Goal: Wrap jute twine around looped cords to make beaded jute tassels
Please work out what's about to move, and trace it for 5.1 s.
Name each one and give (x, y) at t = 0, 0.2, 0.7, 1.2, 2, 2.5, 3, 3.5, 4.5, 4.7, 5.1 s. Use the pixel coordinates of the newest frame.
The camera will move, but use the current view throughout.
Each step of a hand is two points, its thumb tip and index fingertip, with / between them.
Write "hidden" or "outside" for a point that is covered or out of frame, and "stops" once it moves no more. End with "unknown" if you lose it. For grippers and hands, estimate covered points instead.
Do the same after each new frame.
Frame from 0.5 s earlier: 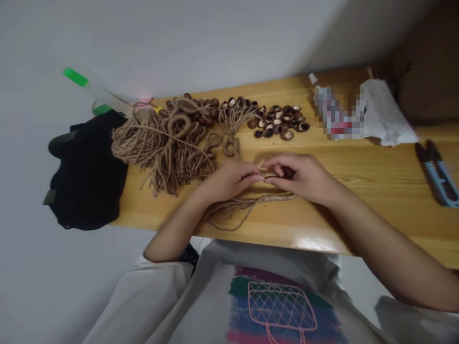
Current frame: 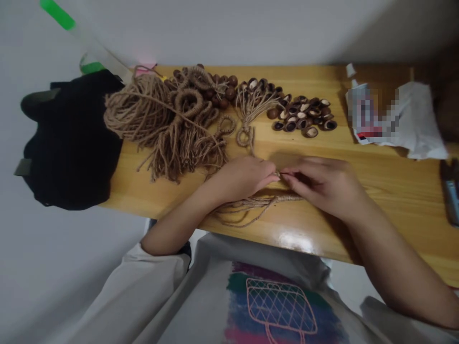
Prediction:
partly wrapped jute cord bundle: (276, 198) (276, 198) (280, 198) (279, 199) (280, 201) (284, 198) (281, 196) (276, 195) (283, 204) (287, 194) (286, 173)
left hand: (278, 179)/(265, 179) (278, 178)/(266, 179) (278, 180)/(267, 180) (279, 182)/(267, 181) (280, 183)/(270, 182) (280, 178)/(274, 180) (282, 175)/(272, 182) (281, 175)/(276, 180) (290, 178)/(277, 179) (288, 181)/(273, 191) (273, 193)/(270, 192)
right hand: (286, 176)/(280, 177) (285, 177)/(282, 179) (296, 171)/(292, 174) (283, 179)/(284, 181) (289, 179)/(283, 180) (358, 146)/(358, 158) (296, 180)/(277, 175) (285, 183)/(278, 181) (293, 182)/(284, 185) (296, 172)/(285, 171) (294, 172)/(285, 173)

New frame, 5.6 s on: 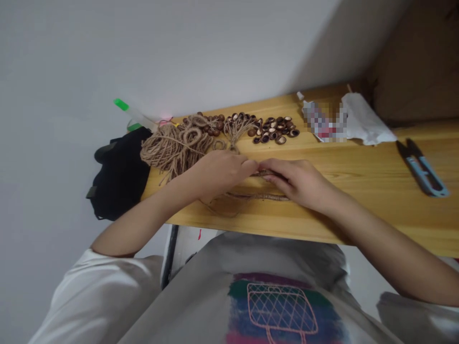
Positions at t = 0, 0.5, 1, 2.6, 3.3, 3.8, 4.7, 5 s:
partly wrapped jute cord bundle: (258, 195) (260, 197) (260, 199) (262, 178) (264, 175) (267, 172) stops
left hand: (242, 172)/(248, 168) (250, 172)/(248, 172) (260, 169)/(257, 175) unknown
right hand: (268, 176)/(255, 171) (268, 179)/(262, 178) (268, 180)/(260, 177) (273, 164)/(271, 160) (276, 162)/(273, 158) (279, 158)/(277, 155) stops

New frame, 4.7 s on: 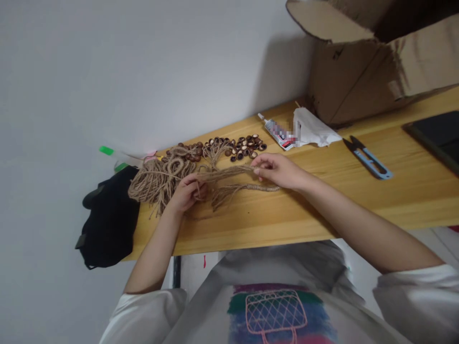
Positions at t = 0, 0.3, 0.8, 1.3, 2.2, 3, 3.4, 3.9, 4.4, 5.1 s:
partly wrapped jute cord bundle: (245, 185) (246, 186) (248, 193) (251, 191) (248, 191) (251, 198) (247, 204) stops
left hand: (206, 184)/(204, 182) (200, 193)/(208, 179) (246, 182)/(248, 172) (246, 180)/(244, 181) (246, 176)/(250, 182) (243, 186)/(246, 190) (235, 186)/(240, 185) (240, 179)/(240, 183) (241, 180)/(238, 186) (239, 180)/(237, 181)
right hand: (252, 173)/(251, 171) (252, 173)/(251, 171) (250, 179)/(248, 177) (252, 176)/(250, 176) (251, 175)/(248, 175) (249, 178)/(245, 179) (248, 185)/(240, 184) (247, 186)/(241, 184) (247, 186)/(241, 181) (246, 185)/(236, 182)

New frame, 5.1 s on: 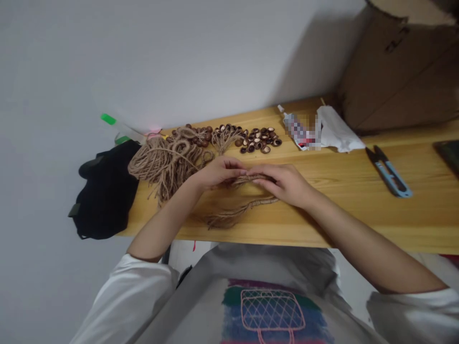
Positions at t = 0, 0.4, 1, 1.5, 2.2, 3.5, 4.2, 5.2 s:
partly wrapped jute cord bundle: (250, 203) (254, 198) (253, 192) (253, 187) (257, 189) (249, 202) (253, 210) (253, 208)
left hand: (249, 174)/(246, 174) (253, 179)/(253, 173) (214, 164)/(221, 159) (209, 162)/(219, 157) (255, 171)/(256, 178) (240, 186)/(239, 187) (246, 182)/(244, 181) (254, 175)/(245, 178)
right hand: (255, 180)/(246, 175) (259, 176)/(251, 170) (259, 172)/(256, 167) (258, 171)/(258, 167) (260, 170)/(259, 166) (254, 181)/(251, 177) (257, 182)/(248, 180) (258, 180)/(244, 173)

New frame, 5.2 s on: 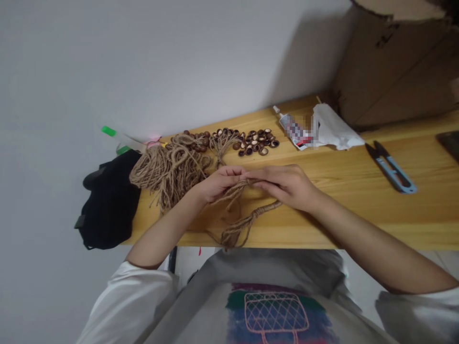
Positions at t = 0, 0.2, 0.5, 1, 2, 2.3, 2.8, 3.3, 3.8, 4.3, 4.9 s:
partly wrapped jute cord bundle: (252, 212) (253, 208) (255, 197) (258, 189) (255, 191) (253, 190) (254, 195) (250, 201) (252, 211) (250, 206) (249, 204)
left hand: (251, 180)/(243, 182) (251, 174)/(246, 179) (238, 161)/(235, 166) (255, 179)/(262, 177) (258, 167)/(259, 171) (254, 167)/(256, 175) (254, 177)/(249, 188) (245, 179)/(244, 181) (250, 179)/(245, 181) (248, 180)/(245, 180) (251, 178)/(249, 179)
right hand: (256, 184)/(242, 177) (258, 180)/(243, 174) (260, 170)/(250, 164) (260, 166)/(255, 163) (260, 166)/(257, 169) (261, 167)/(256, 163) (259, 172)/(261, 172) (256, 178)/(258, 177) (253, 185)/(245, 180) (253, 184)/(242, 175) (255, 180)/(243, 172)

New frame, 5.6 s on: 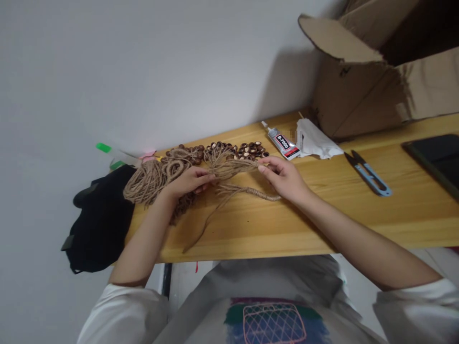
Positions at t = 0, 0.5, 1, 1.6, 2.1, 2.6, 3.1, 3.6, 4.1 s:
partly wrapped jute cord bundle: (247, 188) (250, 195) (250, 198) (250, 201) (246, 206) (245, 215) (247, 221) (249, 225) (253, 229)
left hand: (217, 178)/(209, 187) (240, 183)/(250, 180) (250, 181)/(250, 184) (241, 190)/(241, 191) (241, 193)/(239, 203) (233, 199)/(234, 199) (238, 198)/(235, 200) (240, 199)/(240, 200) (245, 204)/(245, 208)
right hand: (258, 168)/(256, 165) (256, 173)/(253, 171) (254, 176)/(249, 174) (253, 180)/(248, 174) (251, 190)/(248, 185) (250, 193)/(244, 190) (243, 199)/(243, 194) (247, 201)/(242, 198) (249, 206)/(247, 204)

